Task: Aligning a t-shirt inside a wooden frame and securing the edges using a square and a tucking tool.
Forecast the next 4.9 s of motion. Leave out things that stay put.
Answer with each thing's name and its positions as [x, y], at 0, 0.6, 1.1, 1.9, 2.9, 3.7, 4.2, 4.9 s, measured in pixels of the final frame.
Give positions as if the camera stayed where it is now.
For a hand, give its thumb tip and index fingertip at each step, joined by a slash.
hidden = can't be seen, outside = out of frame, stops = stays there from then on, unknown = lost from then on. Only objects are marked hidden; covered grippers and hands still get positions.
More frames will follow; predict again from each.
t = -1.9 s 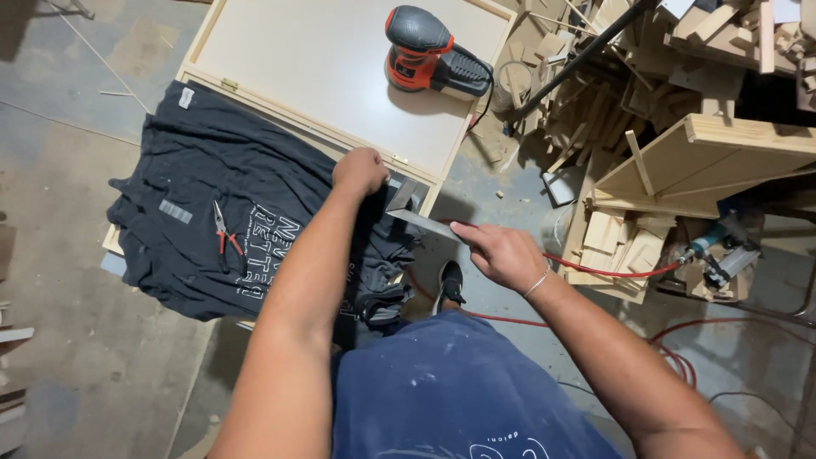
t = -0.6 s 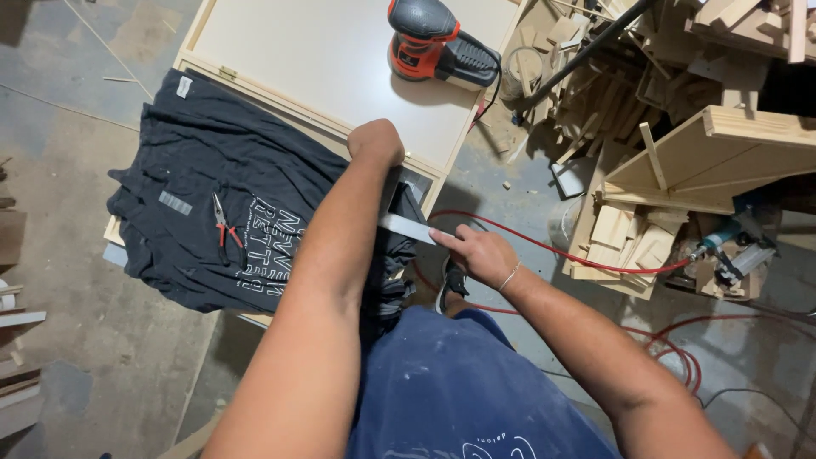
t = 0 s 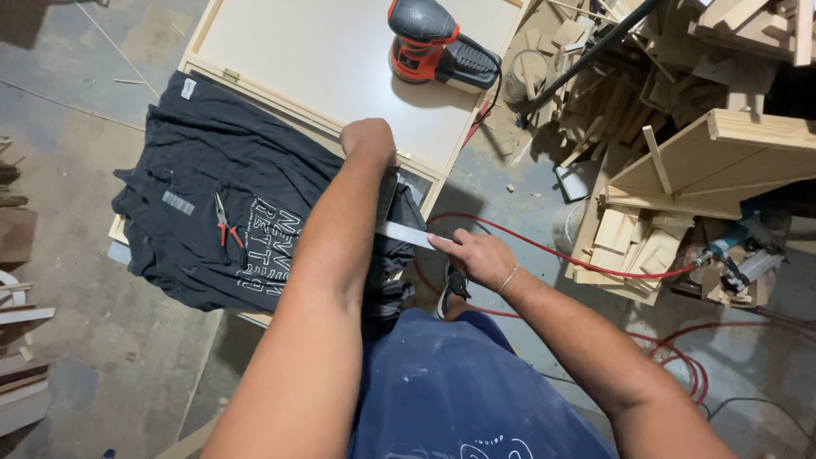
metal try square: [398, 231] [402, 226] [403, 226] [390, 225] [379, 235] [389, 218] stops
left hand: [387, 153]/[379, 148] [390, 148]/[382, 145] [387, 147]/[381, 144] [374, 154]/[369, 153] [363, 184]/[358, 152] stops

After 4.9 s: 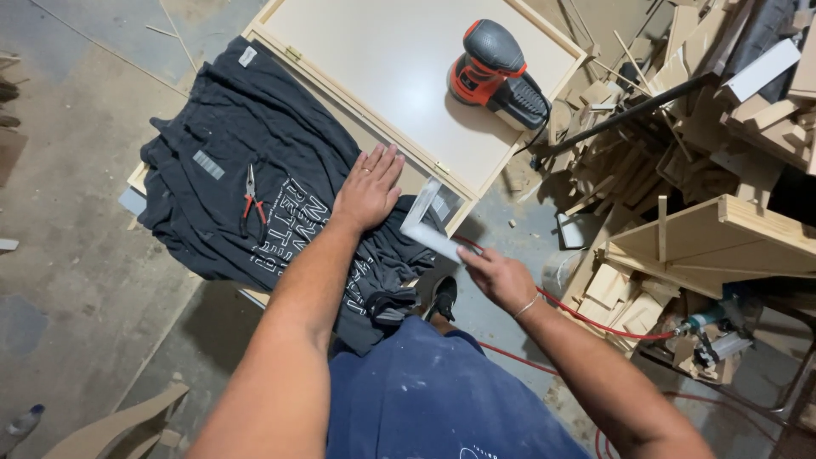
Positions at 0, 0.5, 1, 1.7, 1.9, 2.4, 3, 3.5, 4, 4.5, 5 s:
metal try square: [420, 231] [404, 242] [462, 268] [450, 294] [433, 283] [425, 233] [415, 236] [411, 258] [429, 243] [423, 250] [413, 275]
black printed t-shirt: [282, 189] [282, 189] [282, 197] [270, 208] [270, 208] [281, 206] [285, 201] [307, 195] [305, 198] stops
red-handled needle-nose pliers: [251, 196] [251, 196] [251, 196] [251, 196] [251, 196] [251, 196] [251, 196] [211, 197] [187, 210] [231, 195] [238, 201]
left hand: [401, 191]/[404, 159] [400, 191]/[402, 159] [391, 261]/[390, 242] [208, 228]/[213, 224] [313, 277]/[308, 274] [329, 332]/[320, 300] [266, 245]/[246, 238] [207, 213]/[209, 208] [187, 232]/[192, 226] [236, 215]/[227, 215] [314, 332]/[317, 320]
right hand: [472, 268]/[458, 252] [462, 278]/[447, 258] [480, 324]/[485, 294] [447, 350]/[463, 323] [437, 341]/[442, 309] [438, 287]/[441, 260] [427, 292]/[433, 265] [426, 308]/[428, 281] [437, 299]/[440, 279] [432, 311]/[432, 289] [427, 324]/[426, 306]

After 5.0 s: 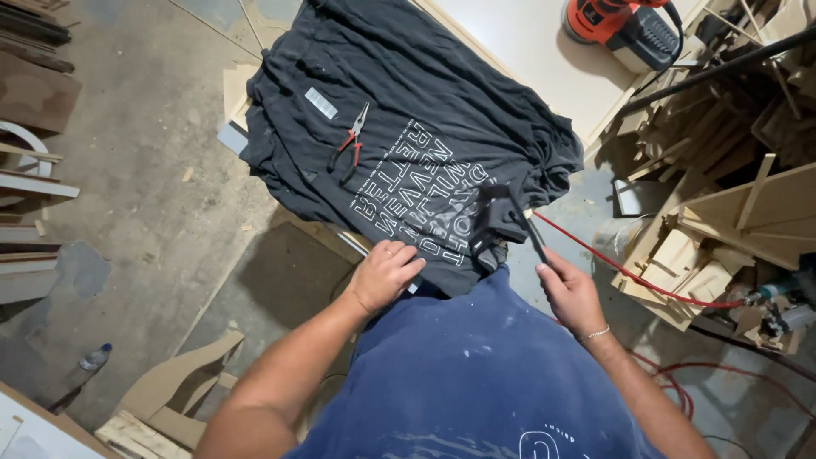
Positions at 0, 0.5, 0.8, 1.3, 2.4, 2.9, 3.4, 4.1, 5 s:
metal try square: [524, 219] [540, 201] [542, 211] [596, 207] [612, 129] [554, 127] [549, 133] [560, 137] [476, 126]
left hand: [420, 274]/[421, 262] [416, 286]/[417, 282] [417, 286]/[412, 281] [383, 268]/[385, 263] [465, 284]/[456, 275] [457, 292]/[449, 288] [412, 306]/[415, 301] [429, 318]/[423, 336] [321, 153]/[314, 140]
right hand: [540, 268]/[537, 251] [551, 260]/[547, 246] [554, 268]/[551, 249] [592, 274]/[589, 251] [595, 184]/[603, 179] [579, 183]/[586, 181] [578, 182]/[584, 177] [581, 191]/[586, 186] [507, 168]/[496, 153]

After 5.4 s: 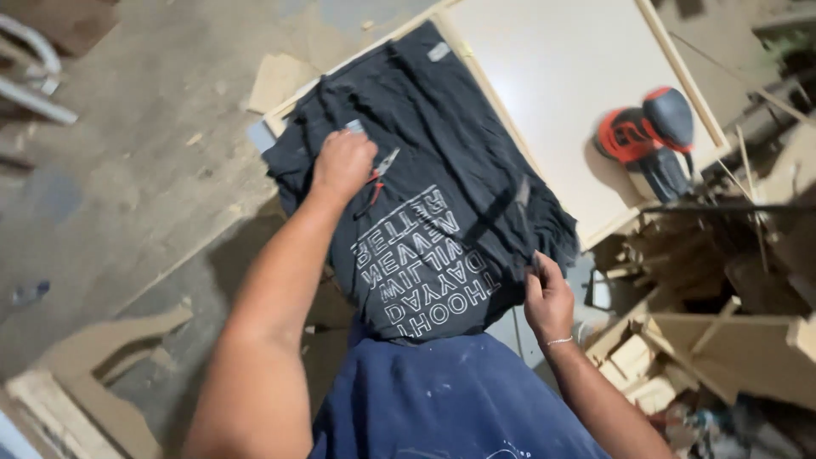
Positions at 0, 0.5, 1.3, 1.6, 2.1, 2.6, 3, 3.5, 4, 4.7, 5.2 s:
metal try square: [524, 222] [581, 270] [555, 304] [544, 343] [528, 415] [532, 313] [496, 264] [496, 252] [495, 267] [491, 287] [425, 252]
black printed t-shirt: [418, 191] [418, 191] [418, 191] [418, 191] [418, 191] [418, 191] [418, 191] [418, 191] [418, 191] [418, 162] [411, 177]
left hand: [375, 153]/[367, 157] [369, 155]/[364, 155] [360, 158]/[359, 150] [358, 152]/[363, 152] [363, 153]/[360, 147] [357, 144]/[354, 144] [386, 158]/[388, 158] [378, 258]/[379, 262] [343, 240]/[341, 252] [494, 212]/[497, 212] [547, 164]/[546, 163]
right hand: [532, 272]/[535, 252] [564, 316]/[572, 303] [542, 351]/[551, 338] [531, 391]/[539, 377] outside/[509, 447] [511, 340]/[523, 333] [469, 310]/[483, 303] [466, 292]/[480, 285] [459, 304]/[475, 300] [457, 317]/[480, 321] [411, 300]/[428, 288]

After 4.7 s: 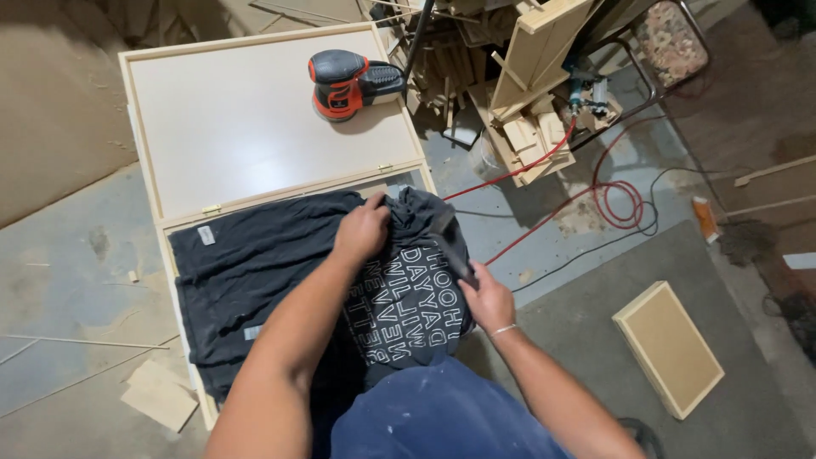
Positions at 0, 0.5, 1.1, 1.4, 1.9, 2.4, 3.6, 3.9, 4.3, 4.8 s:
metal try square: [445, 246] [399, 292] [439, 307] [421, 334] [438, 299] [415, 344] [420, 337] [425, 335] [434, 331] [545, 288]
black printed t-shirt: [312, 274] [325, 286] [296, 274] [296, 274] [296, 274] [306, 264] [322, 270] stops
left hand: [382, 225]/[382, 222] [353, 167]/[351, 168] [416, 203]/[418, 202] [417, 199]/[420, 198] [414, 211]/[420, 201] [450, 294]/[448, 287] [457, 313]/[461, 282] [460, 313]/[464, 282] [468, 291]/[468, 287] [464, 291]/[470, 284]
right hand: [463, 283]/[471, 263] [437, 317]/[430, 298] [461, 340]/[461, 331] [450, 366]/[449, 351] [460, 338]/[465, 321] [446, 368]/[451, 347] [453, 360]/[460, 345] [455, 360]/[462, 345] [458, 361]/[467, 342] [537, 332]/[525, 330]

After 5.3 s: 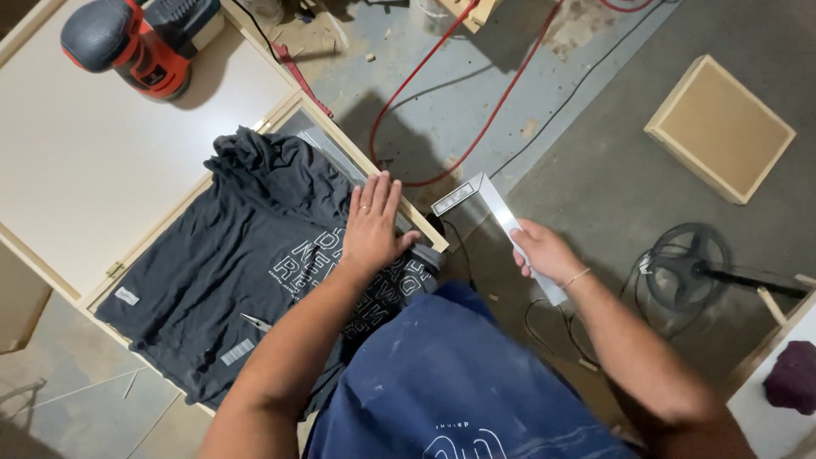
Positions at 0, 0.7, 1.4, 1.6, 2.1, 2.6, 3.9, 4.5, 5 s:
metal try square: [491, 196] [487, 197] [496, 192] [489, 186] [480, 184] [447, 218] [456, 228] [467, 236] [465, 218]
left hand: [419, 238]/[398, 184] [418, 241]/[397, 191] [418, 242]/[397, 192] [415, 252]/[395, 210] [337, 382]/[329, 368] [313, 418]/[304, 410] [154, 360]/[149, 350] [170, 379]/[168, 363] [331, 418]/[295, 410]
right hand: [515, 232]/[504, 233] [517, 228]/[502, 224] [517, 225]/[509, 214] [503, 234]/[498, 220] [478, 240]/[479, 241] [451, 269]/[463, 295] [465, 278]/[479, 308] [461, 276]/[472, 303] [465, 257]/[470, 269]

